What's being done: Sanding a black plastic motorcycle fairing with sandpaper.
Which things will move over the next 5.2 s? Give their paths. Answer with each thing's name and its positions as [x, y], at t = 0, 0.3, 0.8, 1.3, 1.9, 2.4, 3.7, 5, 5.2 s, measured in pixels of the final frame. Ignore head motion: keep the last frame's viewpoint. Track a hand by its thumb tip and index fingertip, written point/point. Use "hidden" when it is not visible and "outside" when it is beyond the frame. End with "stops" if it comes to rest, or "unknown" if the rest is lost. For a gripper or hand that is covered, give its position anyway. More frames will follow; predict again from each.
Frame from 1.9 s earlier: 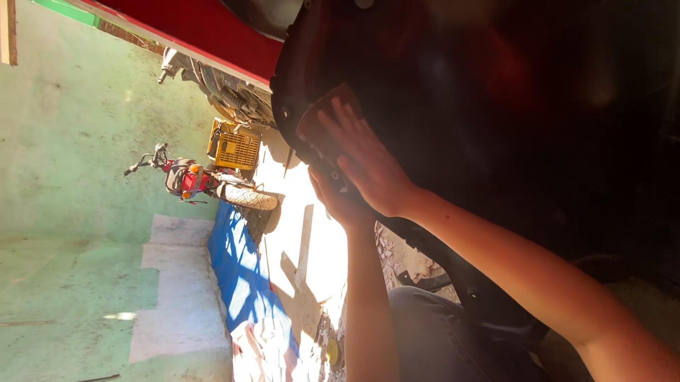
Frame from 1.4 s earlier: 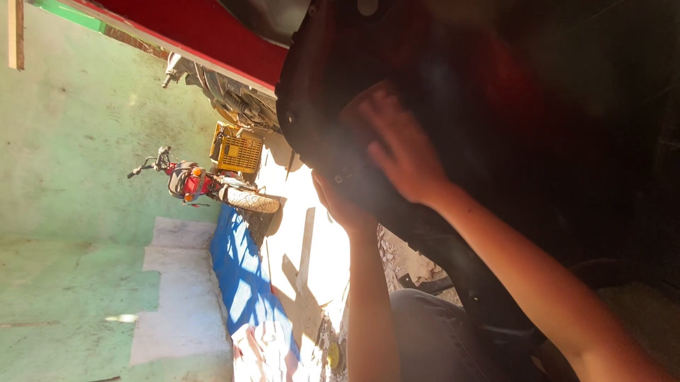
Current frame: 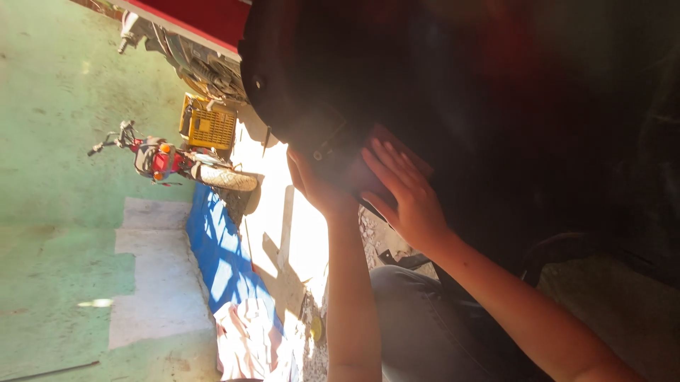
reddish-brown sandpaper sheet: [395, 159] [384, 150] [375, 150] [388, 160] [407, 177] [403, 180] [399, 169] [417, 183] [391, 160]
left hand: [292, 152]/[308, 134] [291, 152]/[304, 134] [286, 149]/[301, 129] [287, 148]/[305, 134] [287, 152]/[298, 128] [288, 160]/[294, 136] [285, 151]/[300, 130] [285, 155]/[297, 131] [283, 149]/[296, 125]
right hand: [365, 197]/[369, 151] [359, 185]/[362, 141] [351, 184]/[362, 140] [359, 191]/[371, 148] [378, 199]/[393, 160] [372, 203]/[386, 161] [370, 194]/[385, 149] [399, 208]/[417, 168] [378, 192]/[394, 147]

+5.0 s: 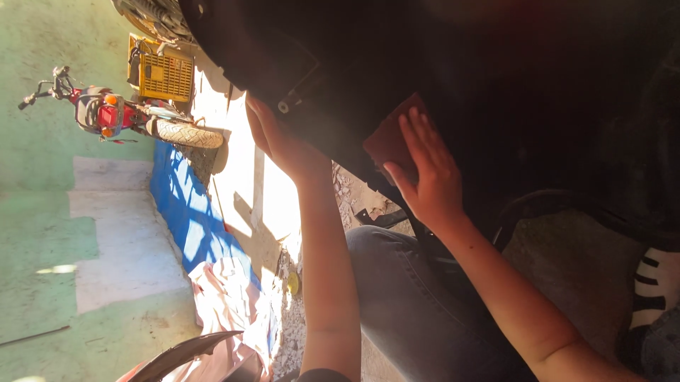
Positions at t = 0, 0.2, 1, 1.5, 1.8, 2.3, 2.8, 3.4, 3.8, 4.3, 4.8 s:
reddish-brown sandpaper sheet: [403, 136] [375, 110] [394, 128] [387, 127] [373, 121] [367, 110] [373, 120] [363, 86] [388, 40] [385, 136] [352, 119]
left hand: [251, 104]/[263, 74] [247, 96]/[262, 67] [242, 106]/[245, 76] [283, 115]/[239, 95] [258, 102]/[253, 73] [268, 108]/[239, 86] [249, 105]/[246, 79] [247, 109]/[263, 83] stops
right hand: [382, 164]/[403, 118] [360, 148]/[378, 94] [374, 165]/[381, 110] [366, 162]/[372, 106] [354, 159]/[359, 100] [351, 151]/[358, 86] [349, 156]/[358, 97] [345, 116]/[355, 56] [366, 75]/[378, 17] [369, 169]/[375, 118] [340, 159]/[341, 107]

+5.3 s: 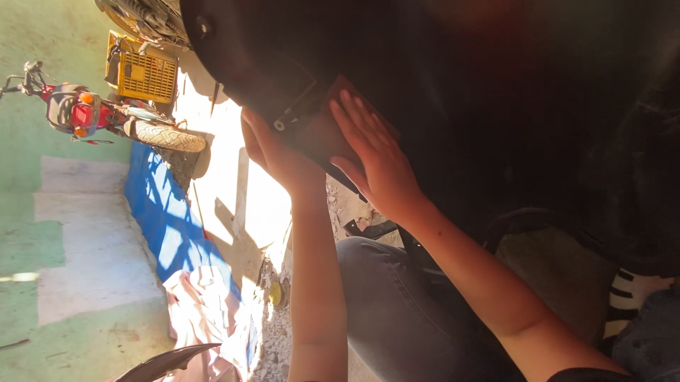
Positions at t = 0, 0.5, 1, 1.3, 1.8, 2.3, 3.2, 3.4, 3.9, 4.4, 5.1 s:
reddish-brown sandpaper sheet: [350, 121] [358, 127] [463, 101] [410, 134] [406, 110] [382, 65] [346, 81] [433, 3] [394, 127] [402, 151] [453, 113]
left hand: [244, 115]/[271, 98] [252, 116]/[278, 104] [258, 119]/[276, 101] [259, 120]/[279, 105] [264, 120]/[283, 106] [265, 129]/[286, 118] [259, 133]/[277, 110] [262, 131]/[281, 118] [253, 130]/[269, 110] [252, 130]/[265, 108] [247, 133]/[254, 109]
right hand: [332, 166]/[337, 110] [345, 169]/[355, 115] [431, 129]/[454, 85] [407, 154]/[415, 109] [398, 138]/[408, 90] [368, 109]/[376, 49] [340, 114]/[343, 44] [398, 45]/outside [385, 154]/[388, 100] [392, 173]/[396, 123] [413, 147]/[424, 97]

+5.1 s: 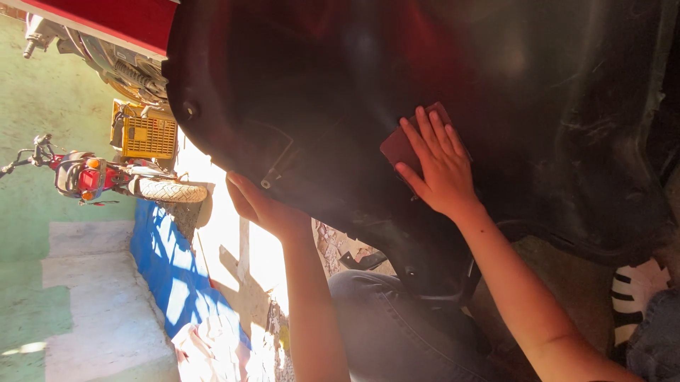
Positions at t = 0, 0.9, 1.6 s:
reddish-brown sandpaper sheet: [424, 141] [379, 170] [463, 76]
left hand: [230, 180]/[238, 156] [231, 180]/[247, 161] [233, 179]/[253, 164]
right hand: [391, 175]/[396, 128] [372, 191]/[369, 146] [417, 93]/[439, 39]

